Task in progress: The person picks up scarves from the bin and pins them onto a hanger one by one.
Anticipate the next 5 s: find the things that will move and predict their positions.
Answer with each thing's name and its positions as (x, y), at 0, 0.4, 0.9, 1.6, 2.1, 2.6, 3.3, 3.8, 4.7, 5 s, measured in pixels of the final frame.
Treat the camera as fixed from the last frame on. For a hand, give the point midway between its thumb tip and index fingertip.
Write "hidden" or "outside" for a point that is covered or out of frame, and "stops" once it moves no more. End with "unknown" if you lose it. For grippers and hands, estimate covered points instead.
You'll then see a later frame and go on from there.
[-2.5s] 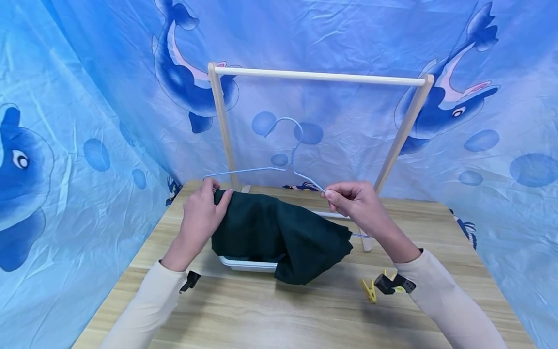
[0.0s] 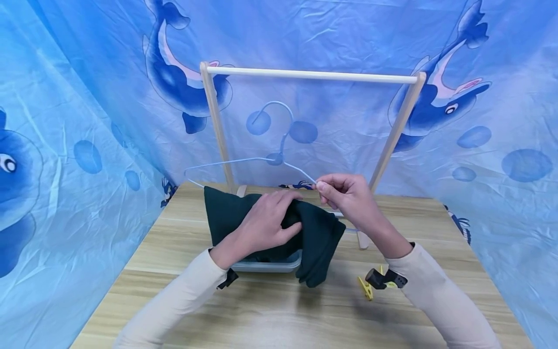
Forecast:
light blue wire hanger: (279, 162) (280, 159) (279, 158) (276, 162) (277, 165) (276, 164) (279, 160) (282, 154) (276, 158) (282, 150)
left hand: (297, 211) (292, 221) (288, 220) (298, 220) (295, 210) (295, 205) (299, 218) (298, 231) (307, 211) (309, 221)
right hand: (313, 186) (313, 184) (311, 185) (311, 185) (311, 189) (309, 189) (312, 186) (313, 178) (309, 182) (314, 174)

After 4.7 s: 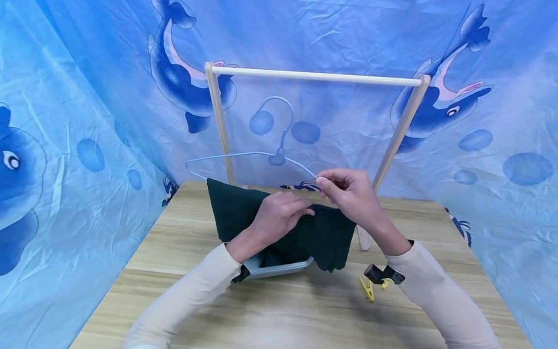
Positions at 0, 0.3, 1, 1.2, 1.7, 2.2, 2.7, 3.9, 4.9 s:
light blue wire hanger: (280, 157) (286, 149) (279, 156) (278, 157) (280, 159) (281, 159) (283, 161) (289, 164) (289, 163)
left hand: (310, 210) (312, 220) (312, 208) (311, 200) (305, 217) (292, 217) (271, 216) (242, 203) (220, 180)
right hand: (313, 182) (317, 173) (313, 180) (312, 182) (314, 180) (317, 180) (319, 180) (327, 182) (326, 179)

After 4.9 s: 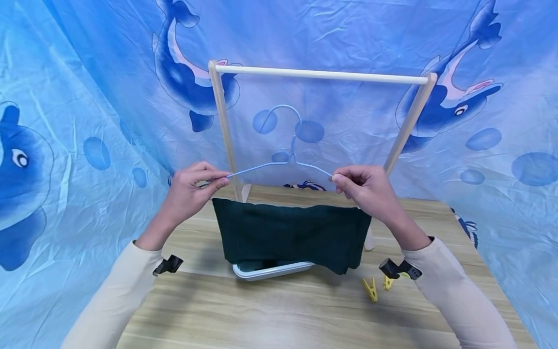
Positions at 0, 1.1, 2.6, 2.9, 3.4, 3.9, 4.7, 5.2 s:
dark green scarf: (292, 233) (292, 231) (284, 222) stops
light blue wire hanger: (292, 163) (293, 162) (284, 152) stops
yellow clothespin: (389, 281) (389, 281) (389, 281) (389, 281) (389, 281) (388, 283) (380, 248) (362, 221)
left hand: (223, 180) (220, 178) (212, 169) stops
right hand: (330, 180) (334, 180) (391, 258) (388, 271) (384, 277) (386, 282) (384, 248) (371, 219)

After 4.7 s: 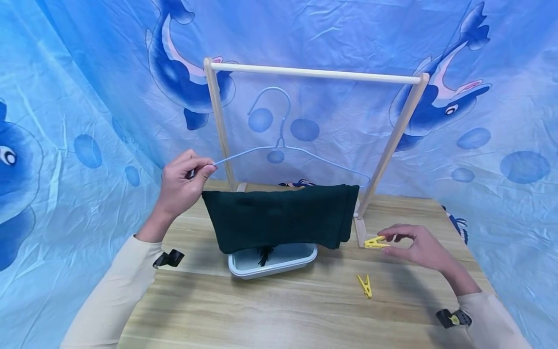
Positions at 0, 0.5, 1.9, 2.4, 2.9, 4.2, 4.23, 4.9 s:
yellow clothespin: (377, 242) (361, 214) (257, 179) (229, 181) (223, 183) (215, 188) stops
right hand: (379, 244) (366, 215) (254, 176) (223, 177) (215, 179) (226, 180) (229, 181) (304, 205)

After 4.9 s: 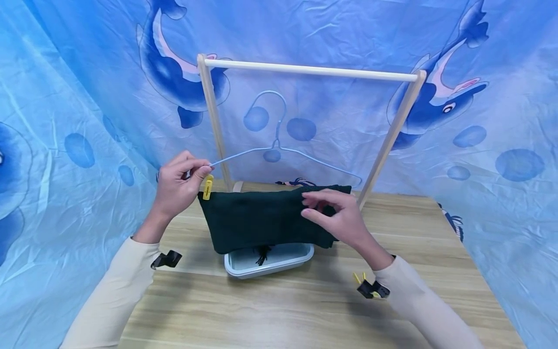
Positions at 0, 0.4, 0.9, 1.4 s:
right hand: (300, 206) (335, 227) (355, 259) (355, 275)

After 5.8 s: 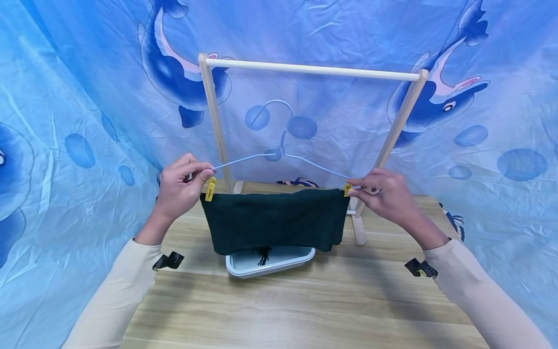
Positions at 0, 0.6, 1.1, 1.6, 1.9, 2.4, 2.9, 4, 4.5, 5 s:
dark green scarf: (276, 219) (276, 218) (275, 219) (276, 220) (276, 219) (277, 217) (280, 217) (309, 203) (328, 197) (348, 192)
light blue wire hanger: (281, 154) (279, 153) (279, 154) (280, 154) (279, 154) (281, 150) (283, 147) (322, 119) (349, 106) (374, 94)
yellow clothespin: (210, 190) (210, 188) (210, 189) (210, 190) (210, 189) (211, 187) (212, 184) (243, 154) (263, 140) (284, 126)
yellow clothespin: (348, 189) (349, 188) (348, 189) (349, 190) (348, 190) (349, 189) (352, 187) (395, 179) (423, 177) (447, 175)
left hand: (206, 171) (206, 169) (206, 169) (207, 169) (206, 169) (209, 167) (211, 165) (198, 138) (211, 139) (217, 140)
right hand: (346, 189) (349, 190) (355, 178) (329, 164) (317, 164) (313, 165) (316, 160) (359, 139) (387, 129) (413, 119)

